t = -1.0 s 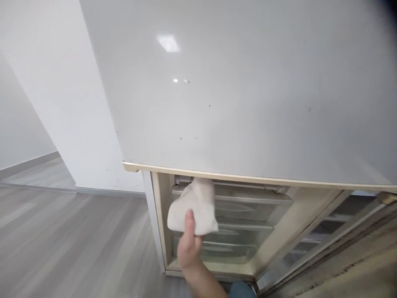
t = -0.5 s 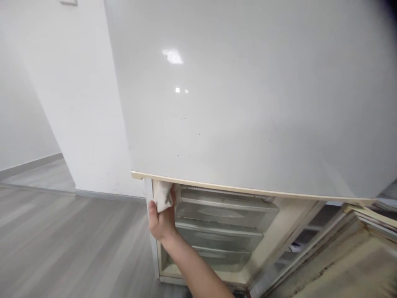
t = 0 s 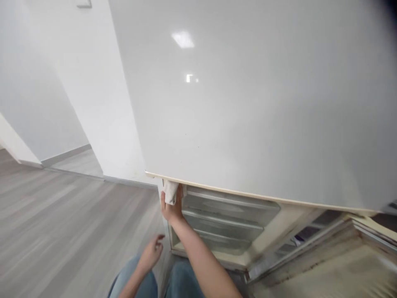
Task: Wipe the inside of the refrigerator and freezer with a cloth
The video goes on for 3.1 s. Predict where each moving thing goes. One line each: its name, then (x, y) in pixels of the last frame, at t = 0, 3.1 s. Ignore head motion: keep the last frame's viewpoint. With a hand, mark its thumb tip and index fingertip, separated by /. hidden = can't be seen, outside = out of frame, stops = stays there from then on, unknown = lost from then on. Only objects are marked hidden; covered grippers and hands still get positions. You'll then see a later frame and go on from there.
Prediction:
white cloth: (171, 191) (287, 216)
left hand: (162, 237)/(163, 232) (167, 198)/(164, 199)
right hand: (161, 196)/(167, 183) (275, 225)/(282, 212)

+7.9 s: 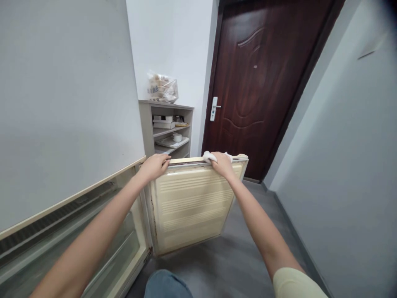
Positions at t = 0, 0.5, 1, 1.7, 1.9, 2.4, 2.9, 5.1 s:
white cloth: (212, 157) (247, 157) (158, 182) (236, 175) (237, 177) (164, 193) (242, 187) (237, 202)
right hand: (212, 158)/(209, 156) (241, 163)/(243, 152) (155, 198)/(150, 180) (228, 183)/(234, 171) (225, 184)/(236, 173) (153, 211)/(158, 192) (222, 186)/(243, 184) (224, 202)/(236, 198)

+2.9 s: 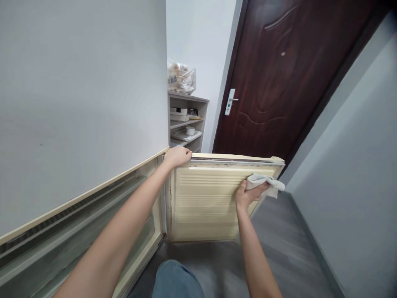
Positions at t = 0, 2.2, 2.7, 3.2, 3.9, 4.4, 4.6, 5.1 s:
white cloth: (265, 184) (256, 199) (176, 210) (252, 209) (196, 222) (232, 218) (181, 223) (186, 174)
right hand: (243, 181)/(266, 181) (242, 198)/(255, 195) (174, 221)/(168, 209) (240, 208)/(253, 205) (196, 234)/(191, 222) (215, 225)/(220, 213) (181, 237)/(177, 223) (179, 189)/(174, 176)

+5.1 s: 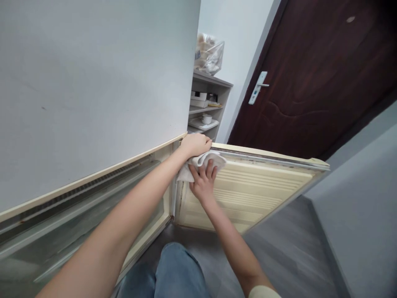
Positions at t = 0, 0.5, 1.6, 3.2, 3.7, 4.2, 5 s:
white cloth: (201, 164) (181, 221) hidden hidden hidden (188, 219) (220, 223)
cream freezer door: (239, 191) (241, 191) (232, 189) (236, 189) (232, 188) stops
right hand: (192, 178)/(188, 164) (186, 227)/(177, 219) unknown

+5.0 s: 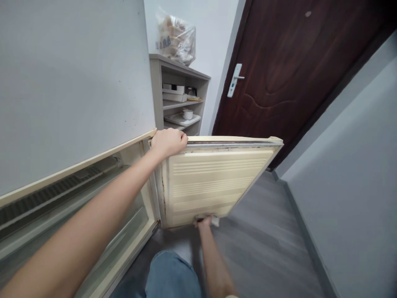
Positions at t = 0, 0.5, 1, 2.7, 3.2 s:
white cloth: (208, 220) (178, 227) (234, 230) hidden (171, 232)
cream freezer door: (212, 183) (216, 180) (217, 183) (224, 187) (226, 187)
right hand: (209, 209)/(202, 207) (181, 216)/(178, 218) (235, 222)/(231, 219) unknown

